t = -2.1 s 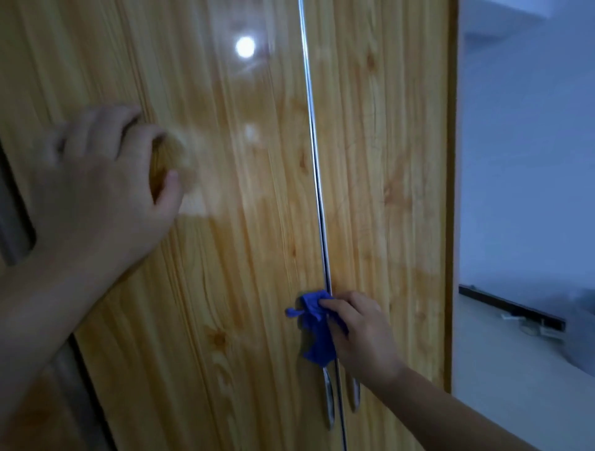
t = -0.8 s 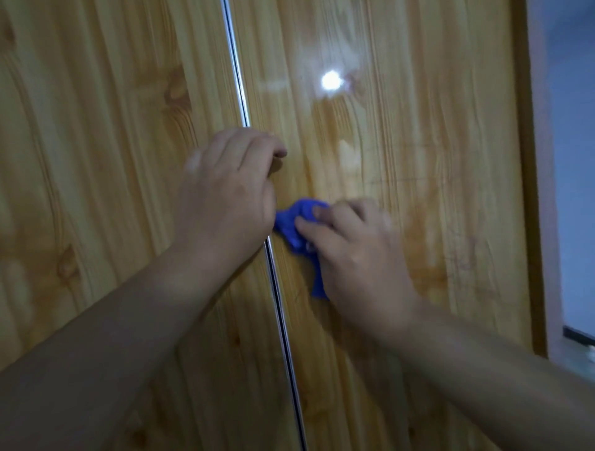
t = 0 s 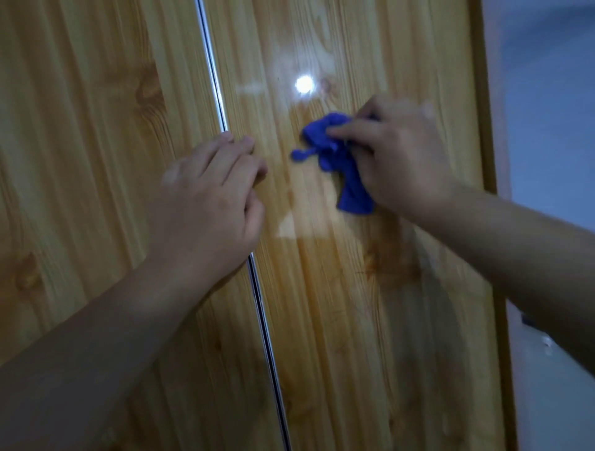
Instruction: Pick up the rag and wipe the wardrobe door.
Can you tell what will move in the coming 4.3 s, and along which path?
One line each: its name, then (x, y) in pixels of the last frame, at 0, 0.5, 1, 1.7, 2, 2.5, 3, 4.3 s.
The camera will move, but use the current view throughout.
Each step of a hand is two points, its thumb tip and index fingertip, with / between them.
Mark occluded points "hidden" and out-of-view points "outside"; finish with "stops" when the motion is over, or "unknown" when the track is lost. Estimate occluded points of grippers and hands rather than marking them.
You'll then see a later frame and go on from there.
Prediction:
blue rag: (337, 160) (340, 244) (310, 401) (398, 115) (328, 309) (376, 317) (435, 151) (409, 294)
left hand: (247, 191)/(253, 170) (256, 191)/(255, 169) (269, 196)/(256, 169) (280, 204)/(255, 170) (280, 205)/(256, 171) (281, 204)/(257, 171) (281, 204)/(258, 171) (347, 221)/(342, 193)
right hand: (354, 137)/(333, 127) (361, 236)/(348, 216) (325, 417)/(308, 393) (423, 90)/(407, 74) (329, 326)/(323, 296) (385, 325)/(372, 297) (460, 129)/(444, 115) (429, 292)/(414, 274)

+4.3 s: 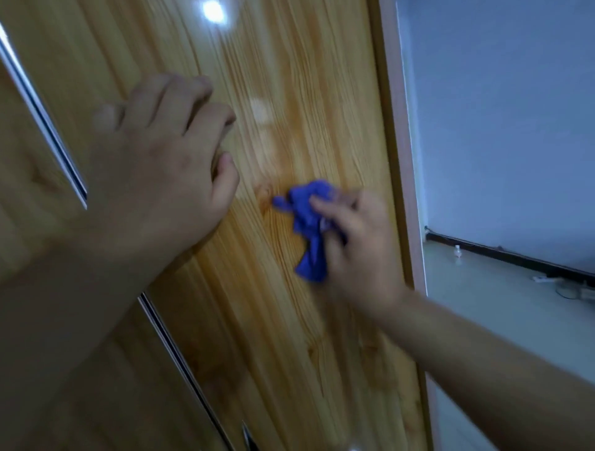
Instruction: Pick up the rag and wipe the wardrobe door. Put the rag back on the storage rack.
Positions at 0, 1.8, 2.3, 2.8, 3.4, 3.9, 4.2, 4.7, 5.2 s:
blue rag: (311, 226) (348, 174) (284, 341) (319, 381) outside outside hidden outside outside
right hand: (329, 220)/(315, 205) (366, 151)/(354, 140) (297, 341)/(290, 321) (335, 378)/(327, 353) outside outside unknown

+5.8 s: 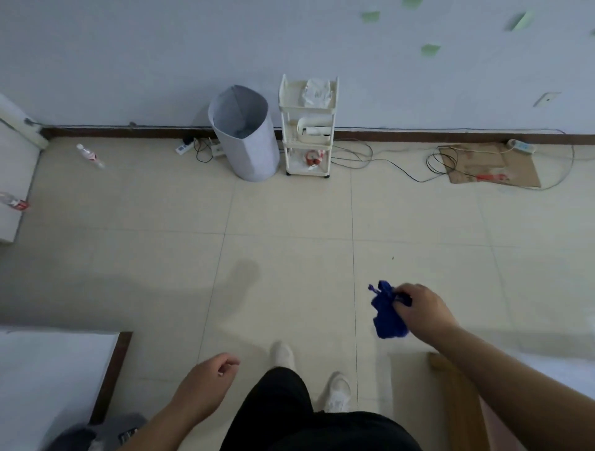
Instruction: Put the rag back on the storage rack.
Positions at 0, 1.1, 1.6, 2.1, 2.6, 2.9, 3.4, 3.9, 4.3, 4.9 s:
blue rag: (389, 311) (368, 140) (331, 76) (330, 83) (292, 76) (291, 92) (293, 89) (293, 89) (286, 68) (283, 65)
white tiered storage rack: (309, 126) (309, 126) (309, 126) (309, 126) (309, 126) (309, 126) (309, 126) (313, 132) (311, 118) (305, 113)
left hand: (235, 368)/(241, 368) (260, 133)/(263, 134) (249, 113)/(252, 114) (256, 74)/(258, 77) (255, 100)/(258, 104) (258, 102)/(262, 104) (278, 81)/(279, 85) (284, 81)/(285, 82) (272, 61)/(274, 64) (265, 52)/(270, 59)
right hand: (395, 302)/(389, 304) (372, 136)/(371, 141) (337, 73)/(334, 77) (336, 81)/(333, 85) (297, 73)/(294, 77) (292, 92)/(295, 95) (330, 71)/(331, 77) (337, 81)/(334, 86) (333, 53)/(330, 56) (321, 39)/(320, 43)

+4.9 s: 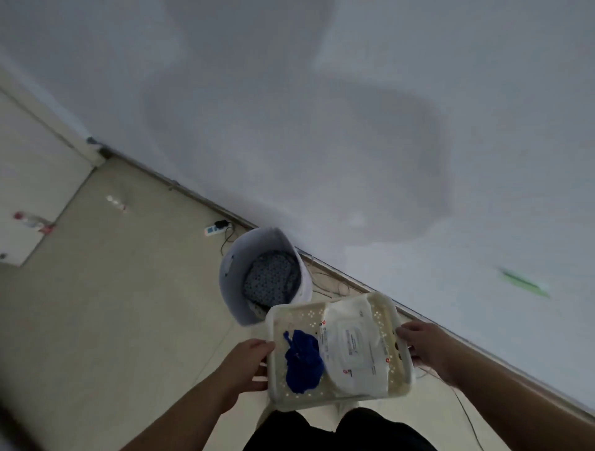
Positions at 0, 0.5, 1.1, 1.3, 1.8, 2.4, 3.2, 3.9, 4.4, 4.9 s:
blue rag: (303, 361) outside outside outside outside outside outside hidden hidden hidden
white tiered storage rack: (338, 352) (291, 392) outside outside outside outside outside hidden hidden hidden
left hand: (274, 345)/(280, 352) outside outside outside outside outside unknown
right hand: (397, 335)/(393, 339) (317, 350)/(316, 358) outside outside outside outside outside unknown

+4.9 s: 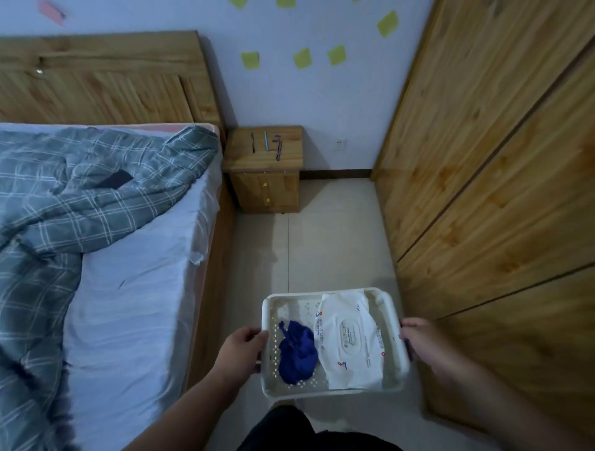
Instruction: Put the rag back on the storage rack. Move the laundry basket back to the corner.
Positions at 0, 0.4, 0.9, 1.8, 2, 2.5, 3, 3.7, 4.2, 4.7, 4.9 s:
blue rag: (297, 352) (286, 260) (298, 190) (333, 113) (345, 108) (365, 107) (377, 128) (381, 131) (385, 135) (385, 135) hidden
white tiered storage rack: (334, 343) (322, 274) (322, 216) (350, 156) (356, 153) (366, 152) (376, 168) (380, 169) stops
left hand: (265, 334)/(270, 335) (259, 240)/(264, 243) (276, 175)/(280, 177) (322, 99)/(324, 103) (340, 94)/(341, 95) (365, 94)/(365, 96) (379, 118)/(380, 119) (385, 117)/(386, 122) (396, 102)/(391, 106) (400, 149)/(391, 150) (401, 173)/(393, 176)
right hand: (405, 340)/(392, 338) (375, 254)/(370, 257) (369, 182)/(364, 183) (387, 126)/(382, 126) (393, 131)/(389, 128) (394, 139)/(392, 137) (394, 159)/(393, 162) (395, 163)/(396, 167) (385, 145)/(380, 144) (335, 203)/(333, 199) (319, 230)/(317, 227)

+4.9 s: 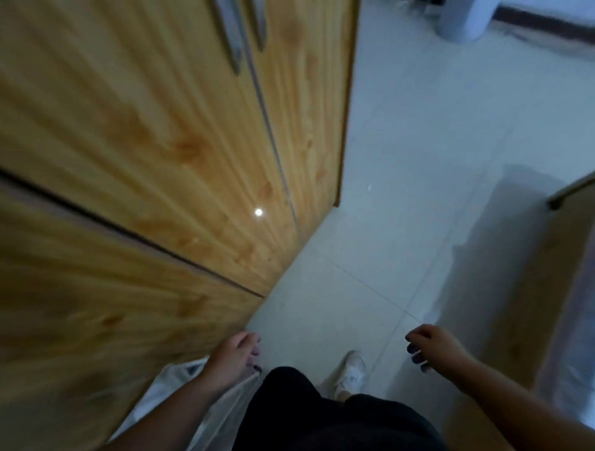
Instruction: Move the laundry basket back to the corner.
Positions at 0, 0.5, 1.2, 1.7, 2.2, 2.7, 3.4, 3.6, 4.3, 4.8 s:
left hand: (253, 337)/(262, 344) (319, 244)/(322, 250) (430, 94)/(430, 101) (423, 68)/(425, 73) outside outside outside outside outside outside
right hand: (413, 342)/(411, 348) (489, 233)/(483, 235) (540, 196)/(536, 201) (573, 42)/(566, 49) (578, 37)/(573, 40) outside outside outside outside outside

